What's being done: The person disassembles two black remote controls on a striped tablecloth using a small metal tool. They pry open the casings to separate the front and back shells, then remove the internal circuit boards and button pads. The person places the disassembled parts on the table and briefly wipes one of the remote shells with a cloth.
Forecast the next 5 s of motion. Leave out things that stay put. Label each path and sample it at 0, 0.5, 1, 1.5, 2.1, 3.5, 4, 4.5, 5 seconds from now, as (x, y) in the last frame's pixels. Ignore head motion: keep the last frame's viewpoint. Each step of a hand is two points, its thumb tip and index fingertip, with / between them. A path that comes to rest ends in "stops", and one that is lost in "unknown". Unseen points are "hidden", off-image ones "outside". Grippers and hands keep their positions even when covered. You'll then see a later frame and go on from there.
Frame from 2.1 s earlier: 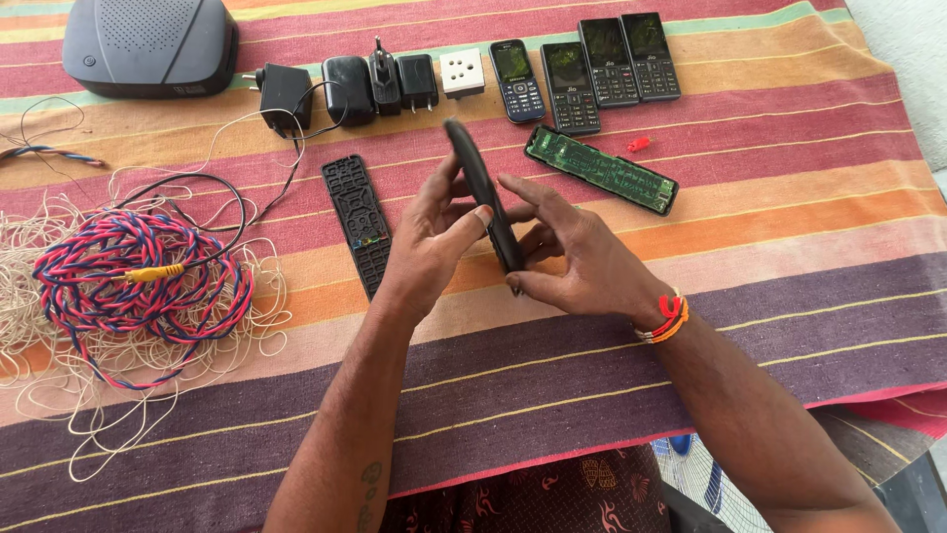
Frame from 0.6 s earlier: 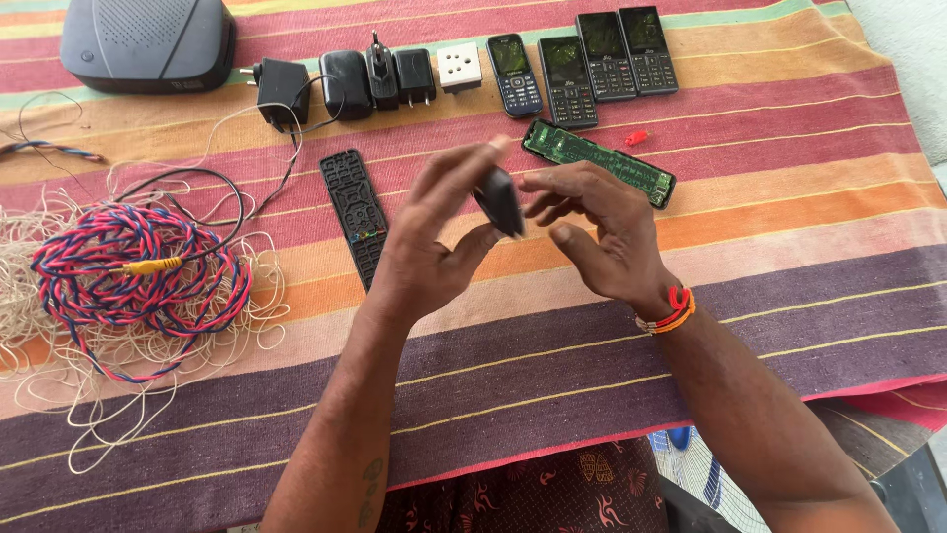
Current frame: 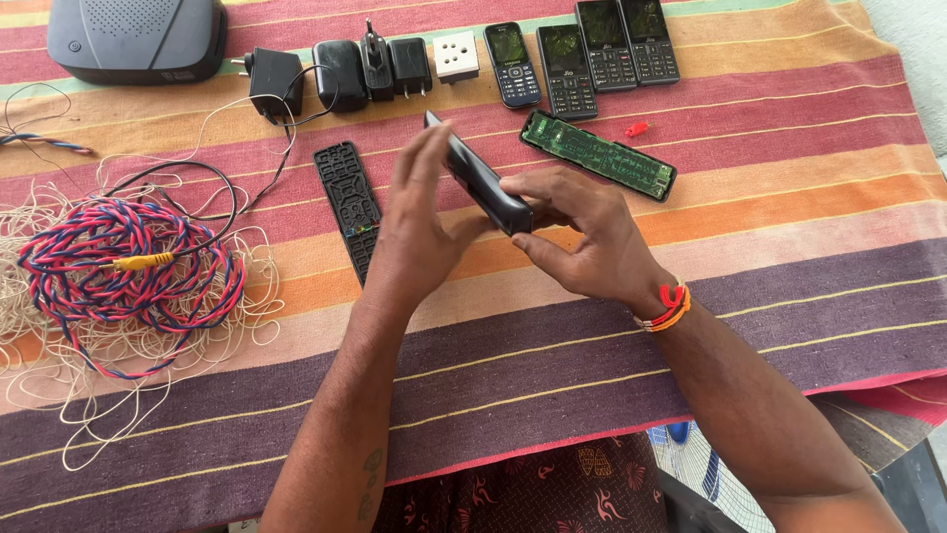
black remote back shell with green circuit board: (479, 178) (456, 177) (461, 179) (457, 177) (444, 171) (435, 167) (437, 168) (455, 174) (460, 176)
left hand: (497, 226)/(448, 125) (461, 177)/(458, 164) (466, 179)/(454, 163) (462, 173)/(452, 164) (455, 173)/(432, 153) (431, 169)/(394, 130) (438, 173)/(402, 135) (457, 177)/(430, 135) (446, 169)/(435, 143)
right hand: (517, 241)/(507, 179) (517, 258)/(492, 217) (527, 243)/(503, 208) (528, 245)/(505, 204) (526, 231)/(503, 180) (526, 202)/(520, 189) (521, 206)/(518, 191) (523, 214)/(509, 194) (518, 210)/(507, 194)

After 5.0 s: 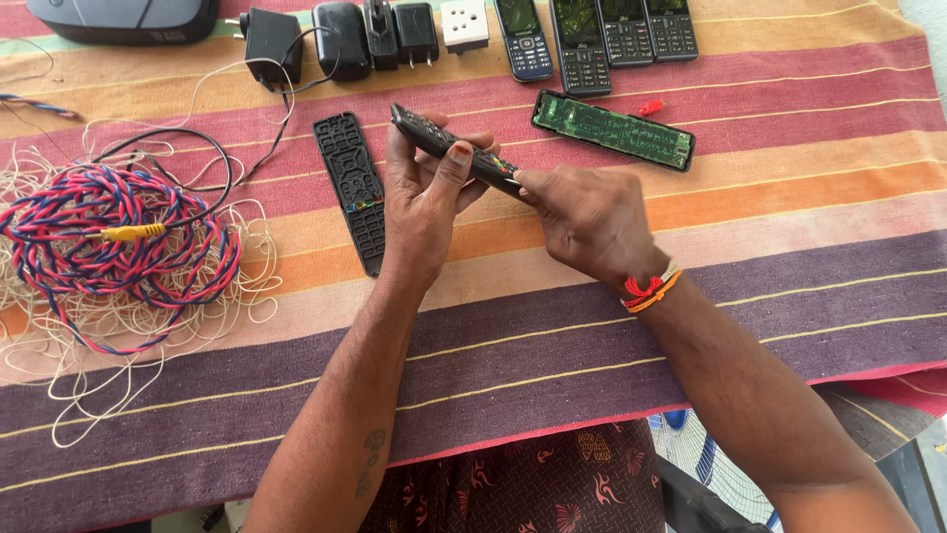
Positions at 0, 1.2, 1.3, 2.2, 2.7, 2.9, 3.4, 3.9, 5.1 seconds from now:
black remote back shell with green circuit board: (469, 157) (482, 169) (480, 170) (479, 162) (480, 184) (484, 194) (487, 195) (455, 193) (437, 171)
black remote front shell: hidden hidden hidden hidden hidden (496, 197) (501, 191) (527, 174) (510, 189)
left hand: (456, 149)/(444, 121) (466, 153)/(462, 136) (457, 147)/(458, 134) (483, 163)/(459, 126) (457, 149)/(461, 127) (470, 151)/(463, 118) (490, 170)/(472, 128) (443, 158)/(441, 120) (482, 240)/(467, 212)
right hand: (528, 193)/(518, 177) (541, 194)/(519, 172) (549, 197)/(523, 175) (520, 182)/(532, 186) (542, 167)/(526, 143) (512, 187)/(494, 157) (504, 194)/(491, 170) (556, 164)/(532, 150) (512, 248)/(528, 177)

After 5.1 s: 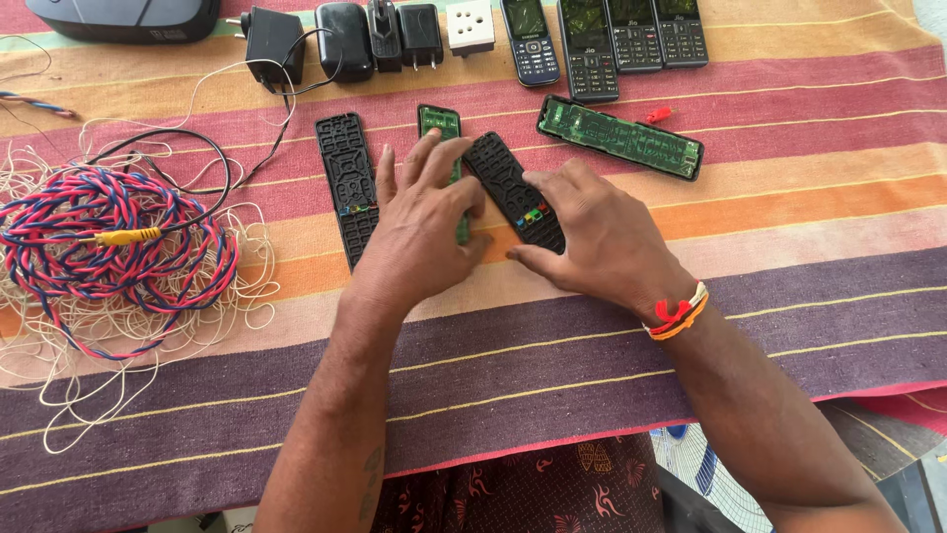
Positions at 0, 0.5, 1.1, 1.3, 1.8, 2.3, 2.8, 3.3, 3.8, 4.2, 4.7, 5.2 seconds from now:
black remote back shell with green circuit board: (442, 175) (419, 160) stops
black remote front shell: (515, 192) (528, 164) (502, 160) (499, 160) (502, 153) (535, 153) (535, 174) (530, 171) (462, 153) (451, 158) (487, 189) (488, 197)
black rubber keypad with coloured buttons: hidden hidden hidden hidden hidden hidden hidden hidden (543, 165) (589, 152) (556, 192) (540, 185)
left hand: (485, 244)/(471, 215) (486, 184)/(465, 152) (482, 163)/(485, 153) (478, 161)/(488, 151) (493, 171)/(488, 149) (531, 197)/(513, 175) (552, 217)/(521, 186) (543, 205)/(514, 184) (455, 139)/(447, 136) (419, 130)/(431, 126) (461, 163)/(444, 108) (459, 164)/(463, 119)
right hand: (515, 253)/(533, 180) (537, 217)/(550, 161) (507, 223)/(525, 155) (503, 230)/(521, 157) (504, 223)/(515, 159) (519, 224)/(525, 171) (559, 192)/(564, 124) (561, 176)/(573, 117) (586, 156)/(592, 128) (637, 138)/(631, 113) (586, 163)/(569, 143) (556, 189)/(564, 147)

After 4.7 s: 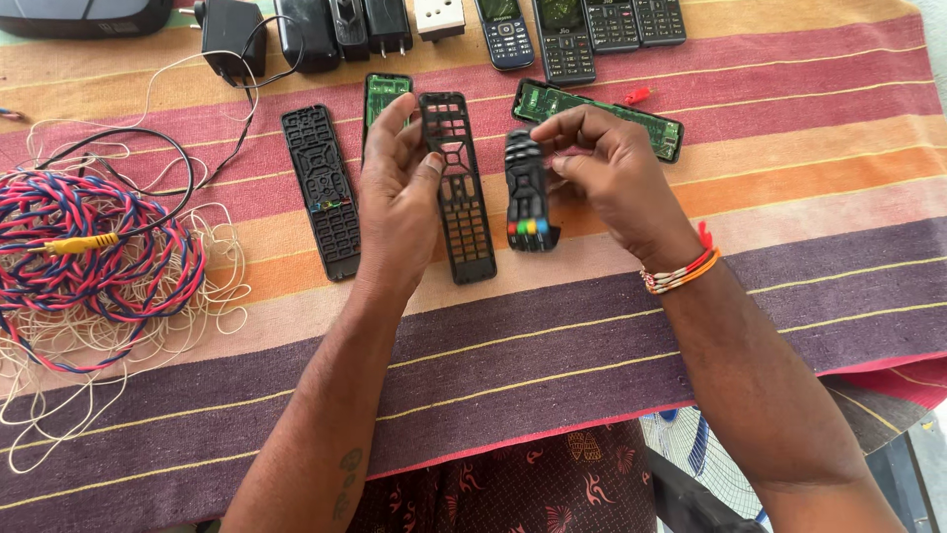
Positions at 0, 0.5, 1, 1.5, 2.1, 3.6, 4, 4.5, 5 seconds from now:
black remote front shell: (457, 187) (456, 197) (463, 242) stops
black remote front shell: (323, 192) (323, 192) (307, 199) (299, 190) (473, 178) (486, 180) (455, 149) stops
black rubber keypad with coloured buttons: (527, 190) (507, 184) (494, 192) (507, 168) stops
left hand: (432, 159)/(411, 102) (429, 160)/(431, 113) (316, 158)/(271, 141) (323, 174)/(283, 134) (469, 182)/(478, 155) (491, 199)/(479, 158) (459, 168)/(454, 130) (437, 159)/(455, 138) (421, 152)/(445, 134)
right hand: (561, 155)/(543, 135) (531, 184)/(537, 139) (523, 209)/(496, 182) (499, 224)/(485, 201) (517, 187)/(507, 161) (528, 188)/(513, 168) (521, 225)/(512, 187) (507, 228)/(527, 147) (497, 227)/(519, 132)

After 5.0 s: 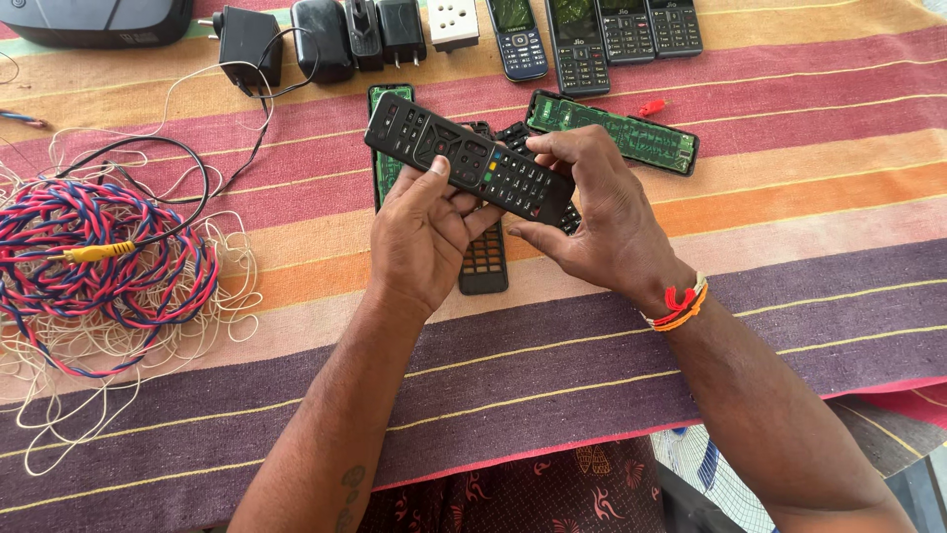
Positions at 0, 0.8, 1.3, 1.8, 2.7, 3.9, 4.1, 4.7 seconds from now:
black remote front shell: (469, 160) (479, 142) (477, 155) (483, 162) (497, 164) (432, 145) (406, 131) (449, 160)
torn black rubber keypad piece: hidden hidden hidden hidden hidden (582, 114) (528, 186) (493, 227)
left hand: (435, 159)/(458, 142) (445, 155)/(463, 150) (416, 143)/(415, 129) (450, 162)/(445, 143) (499, 189)/(478, 150) (434, 177)/(385, 78) (407, 170)/(352, 62) (455, 204)/(426, 86)
right hand: (508, 234)/(532, 141) (548, 170)/(527, 174) (546, 178)/(531, 181) (536, 191)/(533, 169) (489, 150)/(498, 111) (610, 97)/(595, 111) (547, 151)/(542, 165) (481, 225)/(490, 166)

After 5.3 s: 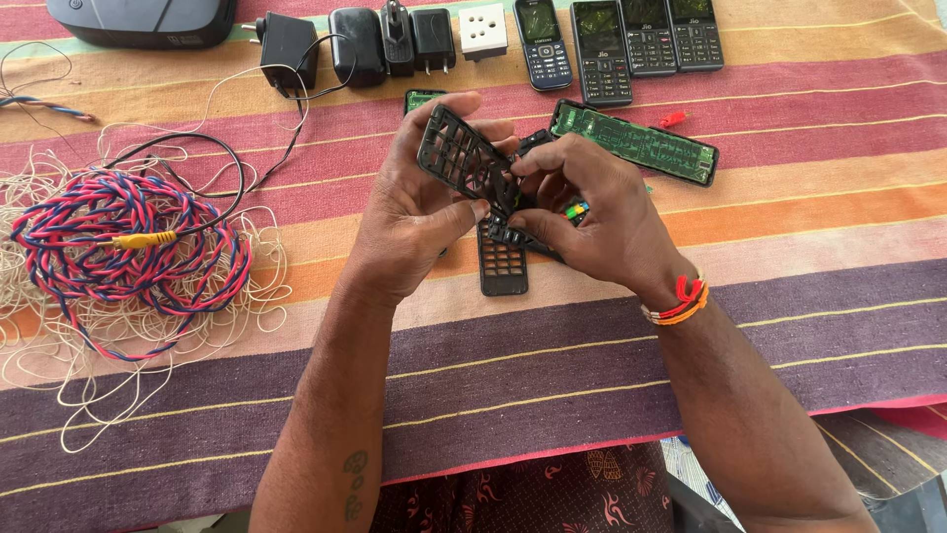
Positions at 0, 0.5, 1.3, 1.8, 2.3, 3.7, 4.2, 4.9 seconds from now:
black remote back shell with green circuit board: (422, 104) (422, 104) (422, 104) (422, 104) (422, 104) (422, 104) (422, 176) (425, 149)
black remote front shell: (481, 170) (468, 155) (465, 168) (455, 202) (356, 188) (401, 294) stops
torn rubber keypad piece with coloured buttons: (511, 190) (553, 151) (589, 123) (597, 119) (513, 203) (563, 160) (617, 153) (594, 187)
left hand: (481, 212)/(464, 103) (468, 192)/(430, 92) (463, 202)/(440, 86) (436, 182)/(445, 115) (338, 149)/(333, 100) (438, 187)/(400, 145) (440, 192)/(408, 167) (437, 194)/(400, 129)
right hand: (511, 224)/(519, 171) (566, 158)/(589, 117) (608, 121)/(639, 85) (617, 114)/(639, 95) (528, 196)/(529, 187) (590, 152)/(582, 138) (636, 147)/(637, 133) (626, 172)/(633, 121)

